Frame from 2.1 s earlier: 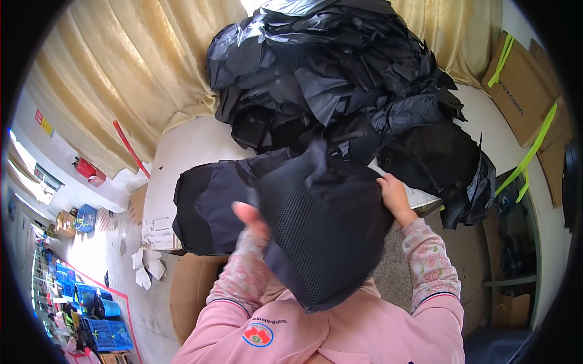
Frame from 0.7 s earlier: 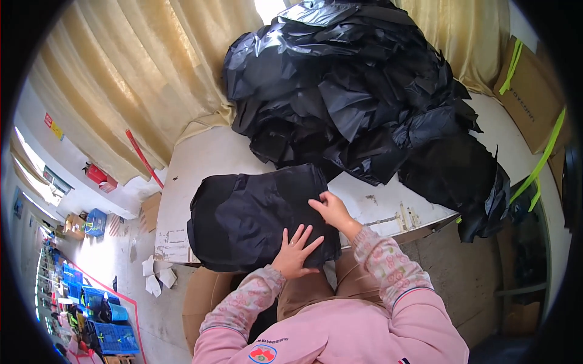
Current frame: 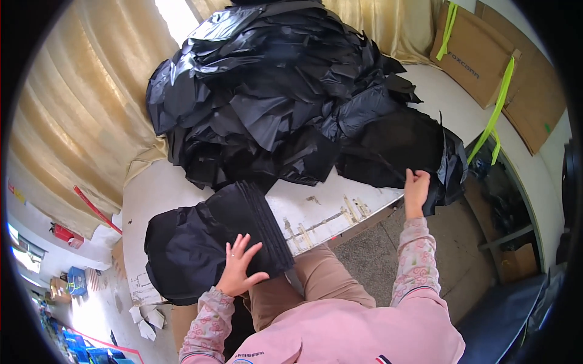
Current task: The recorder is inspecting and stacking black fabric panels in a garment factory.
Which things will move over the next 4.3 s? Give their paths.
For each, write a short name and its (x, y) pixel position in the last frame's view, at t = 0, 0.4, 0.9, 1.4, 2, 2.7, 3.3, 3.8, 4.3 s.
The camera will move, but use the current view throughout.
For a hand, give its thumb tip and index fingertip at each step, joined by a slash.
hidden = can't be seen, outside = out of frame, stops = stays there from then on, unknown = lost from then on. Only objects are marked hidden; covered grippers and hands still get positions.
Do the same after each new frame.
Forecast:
black fabric panel with mesh ends: (394, 150) (400, 141) (347, 188) (294, 196) (337, 277) (282, 262) (282, 279) (306, 212) (277, 228)
left hand: (269, 277)/(261, 246) (308, 246)/(308, 218) (284, 187)/(285, 170) (252, 193)/(258, 181) (306, 298)/(315, 275) (268, 210)/(267, 199) (262, 226)/(261, 230) (287, 285)/(300, 249) (296, 231)/(317, 218)
right hand: (409, 171)/(415, 175) (392, 169)/(400, 169) (314, 231)/(331, 186) (294, 237)/(301, 227) (322, 179)/(329, 171) (302, 224)/(303, 208) (335, 228)/(336, 216) (384, 103)/(375, 111) (323, 181)/(329, 178)

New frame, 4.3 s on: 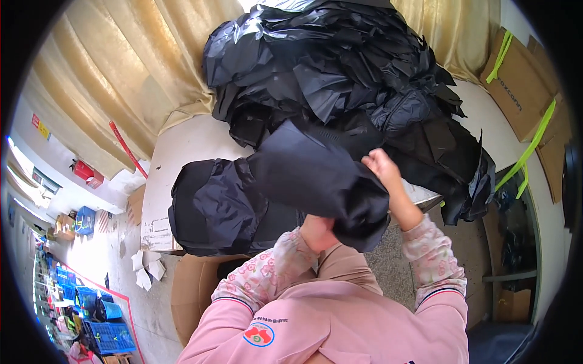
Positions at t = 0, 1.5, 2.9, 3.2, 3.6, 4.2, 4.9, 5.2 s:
black fabric panel with mesh ends: (326, 182) (223, 206) (235, 200) stops
black fabric panel with mesh ends: (437, 150) (437, 150) (437, 150) (423, 150) (435, 148) (377, 181) (381, 180) (359, 198)
left hand: (332, 198)/(353, 190) (293, 257)/(297, 223) (397, 328)/outside (446, 314)/outside (359, 181)/(362, 183) (334, 195)/(339, 182) (331, 204)/(349, 205) (355, 250)/(364, 249)
right hand: (363, 160)/(368, 158) (279, 196)/(293, 179) (442, 164)/(442, 161) (436, 158)/(437, 155) (393, 172)/(392, 172) (419, 182)/(429, 171) (427, 166)/(424, 156) (354, 208)/(364, 177)

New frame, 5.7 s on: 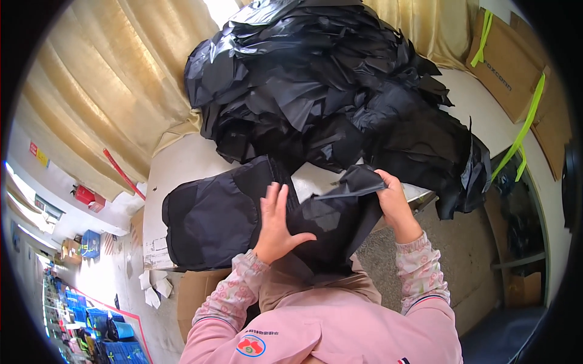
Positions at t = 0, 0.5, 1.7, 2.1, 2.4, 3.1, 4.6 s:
black fabric panel with mesh ends: (332, 223) (345, 224) (317, 210) (336, 202) (345, 148) (331, 208) (220, 216)
left hand: (316, 237)/(292, 190) (311, 209)/(326, 201) (269, 177)/(279, 159) (274, 179)/(273, 183) (317, 257)/(315, 229) (294, 203)/(308, 210) (285, 262)/(291, 231)
right hand: (368, 183)/(362, 177) (382, 186)/(383, 176) (353, 194)/(353, 177) (368, 175)/(378, 167) (404, 97)/(406, 102) (355, 163)/(363, 158) (265, 187)/(276, 188)

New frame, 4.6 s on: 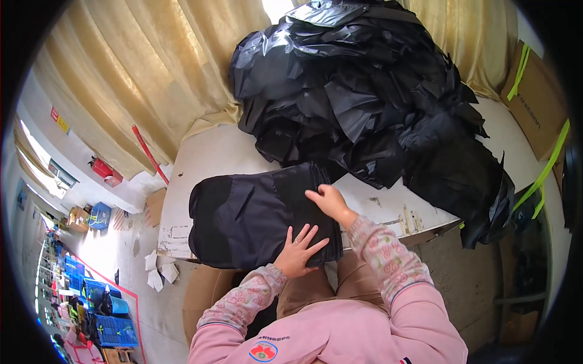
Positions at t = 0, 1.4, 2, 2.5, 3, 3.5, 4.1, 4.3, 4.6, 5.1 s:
black fabric panel with mesh ends: (451, 177) (465, 175) (454, 171) (409, 216) (424, 213) (407, 226) (416, 250) (401, 242) stops
left hand: (315, 271)/(328, 241) (334, 267)/(341, 244) (358, 269)/(364, 256) (360, 227)/(369, 221) (353, 186)/(338, 149) (348, 203)/(356, 188) (354, 241)/(370, 220) (364, 225)/(374, 210) (361, 199)/(362, 187) (336, 181)/(343, 164)
right hand: (307, 193)/(317, 195) (451, 188)/(448, 185) (449, 180)/(451, 179) (417, 222)/(427, 212) (411, 213)/(408, 198) (389, 222)/(396, 216) (421, 199)/(420, 186) (397, 222)/(405, 199) (380, 227)/(388, 211) (410, 219)/(420, 214)

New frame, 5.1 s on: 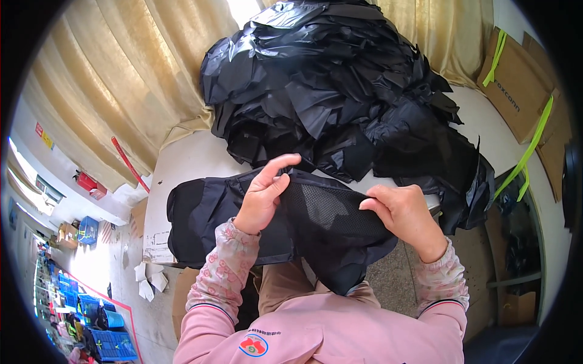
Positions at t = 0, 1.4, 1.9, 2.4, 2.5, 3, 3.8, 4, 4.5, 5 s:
black fabric panel with mesh ends: (337, 227) (326, 211) (319, 193) (212, 215) (239, 216) (230, 214) stops
black fabric panel with mesh ends: (428, 153) (428, 153) (428, 153) (428, 153) (428, 153) (428, 153) (428, 153) (428, 153) (431, 150) (340, 200)
left hand: (287, 174)/(295, 157) (250, 181)/(283, 181) (221, 181)/(227, 177) (150, 209)/(144, 206) (186, 214)/(179, 207) (285, 266)/(299, 238) (280, 264)/(291, 239) (286, 268)/(292, 238) (327, 234)/(323, 191) (307, 177)/(313, 161)
right hand: (364, 205)/(375, 199) (390, 185)/(395, 184) (408, 175)/(403, 153) (275, 216)/(282, 195) (282, 219)/(291, 198) (277, 152)/(280, 162) (359, 182)/(357, 178) (417, 172)/(417, 164) (433, 138)/(426, 130) (359, 157)/(364, 139)

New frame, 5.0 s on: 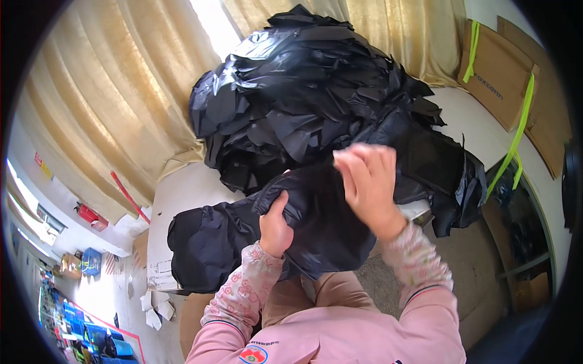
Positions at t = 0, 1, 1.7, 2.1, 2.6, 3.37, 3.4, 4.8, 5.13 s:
black fabric panel with mesh ends: (321, 218) (310, 227) (329, 249) (308, 252) (294, 243) (321, 175) (319, 177) (226, 231) (232, 245)
left hand: (291, 200)/(295, 185) (268, 206)/(275, 192) (301, 285)/(319, 257) (294, 235)/(305, 218) (240, 208)/(252, 205) (316, 250)/(327, 241) (313, 243)/(327, 237) (136, 221)/(141, 218) (181, 239)/(173, 233)
right hand: (333, 177)/(335, 160) (295, 240)/(307, 216) (335, 188)/(337, 184) (323, 220)/(322, 195) (336, 228)/(341, 214) (380, 123)/(358, 124) (380, 123)/(356, 123) (298, 210)/(297, 174) (280, 239)/(289, 215)

